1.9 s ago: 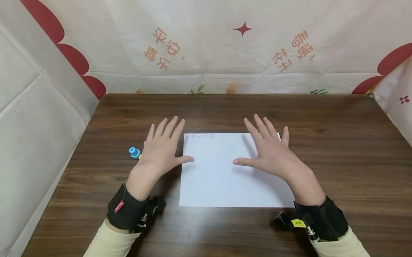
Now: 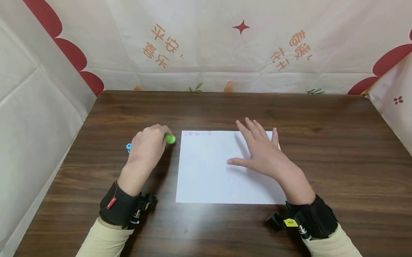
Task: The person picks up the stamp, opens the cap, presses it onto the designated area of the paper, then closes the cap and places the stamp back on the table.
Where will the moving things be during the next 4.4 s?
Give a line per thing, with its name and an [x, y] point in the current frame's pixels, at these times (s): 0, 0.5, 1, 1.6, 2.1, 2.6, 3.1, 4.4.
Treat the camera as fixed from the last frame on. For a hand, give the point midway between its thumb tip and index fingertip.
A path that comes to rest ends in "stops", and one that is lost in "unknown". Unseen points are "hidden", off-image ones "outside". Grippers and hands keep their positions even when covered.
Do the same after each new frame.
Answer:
green stamp: [169, 138] [174, 136] [181, 138] [198, 141] [211, 144] [212, 145] [200, 141] [219, 126]
green stamp cap: [173, 140] [178, 139] [186, 140] [203, 142] [217, 145] [218, 145] [232, 141] [236, 141]
left hand: [175, 138] [180, 138] [186, 140] [200, 142] [213, 145] [213, 145] [203, 141] [226, 126]

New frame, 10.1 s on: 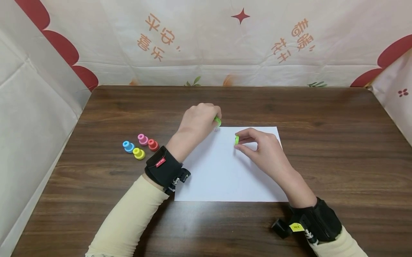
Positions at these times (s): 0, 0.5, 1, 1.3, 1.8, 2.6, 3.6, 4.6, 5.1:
green stamp: [218, 121] [218, 121] [214, 135] [213, 142] [213, 148] [213, 151] [214, 158] [214, 158] [224, 149]
green stamp cap: [236, 140] [236, 139] [232, 142] [228, 145] [221, 149] [219, 151] [220, 159] [221, 158] [231, 151]
left hand: [224, 121] [223, 121] [220, 135] [218, 143] [218, 149] [218, 151] [219, 160] [214, 159] [203, 153]
right hand: [242, 142] [242, 142] [239, 144] [234, 147] [227, 152] [225, 154] [221, 160] [219, 159] [229, 152]

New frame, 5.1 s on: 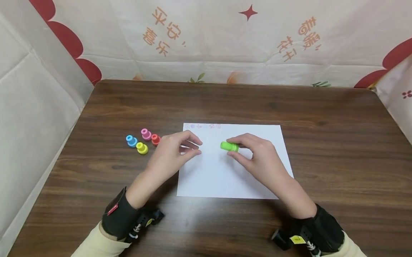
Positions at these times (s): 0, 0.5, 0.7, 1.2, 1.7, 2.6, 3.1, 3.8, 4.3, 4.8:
green stamp: [229, 146] [239, 138] [243, 137] [252, 133] [261, 131] [285, 132] [299, 139] [300, 147] stops
green stamp cap: [236, 148] [245, 141] [250, 139] [258, 135] [267, 134] [281, 134] [295, 141] [295, 150] stops
left hand: [207, 149] [197, 147] [197, 146] [194, 145] [193, 145] [191, 145] [187, 142] [180, 140] [169, 134] [164, 134]
right hand: [233, 149] [245, 141] [249, 140] [257, 135] [266, 132] [292, 133] [306, 141] [307, 149] [305, 150] [303, 149]

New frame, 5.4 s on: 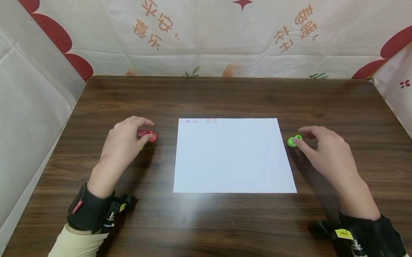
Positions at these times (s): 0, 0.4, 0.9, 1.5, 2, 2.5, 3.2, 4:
red stamp: [148, 135] [149, 134] [149, 136] [153, 132] [163, 132] [184, 136] [207, 141] [216, 150]
red stamp cap: [153, 138] [153, 137] [153, 139] [157, 135] [169, 133] [192, 137] [214, 141] [223, 150]
left hand: [159, 132] [158, 134] [158, 135] [158, 133] [167, 133] [185, 136] [207, 141] [217, 151]
right hand: [303, 136] [305, 134] [308, 130] [302, 128] [294, 125] [279, 127] [256, 136] [231, 156]

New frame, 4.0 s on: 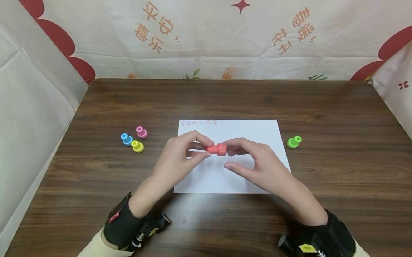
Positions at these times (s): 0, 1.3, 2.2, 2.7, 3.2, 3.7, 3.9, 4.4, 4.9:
red stamp: [216, 149] [219, 153] [218, 152] [217, 155] [186, 143] [196, 141] [199, 140] [205, 131] [210, 124]
red stamp cap: [223, 150] [226, 153] [226, 152] [224, 155] [256, 142] [248, 147] [247, 148] stops
left hand: [217, 151] [220, 155] [220, 155] [219, 158] [190, 145] [196, 143] [200, 140] [205, 131] [212, 123]
right hand: [231, 155] [231, 155] [231, 155] [229, 158] [258, 146] [254, 151] stops

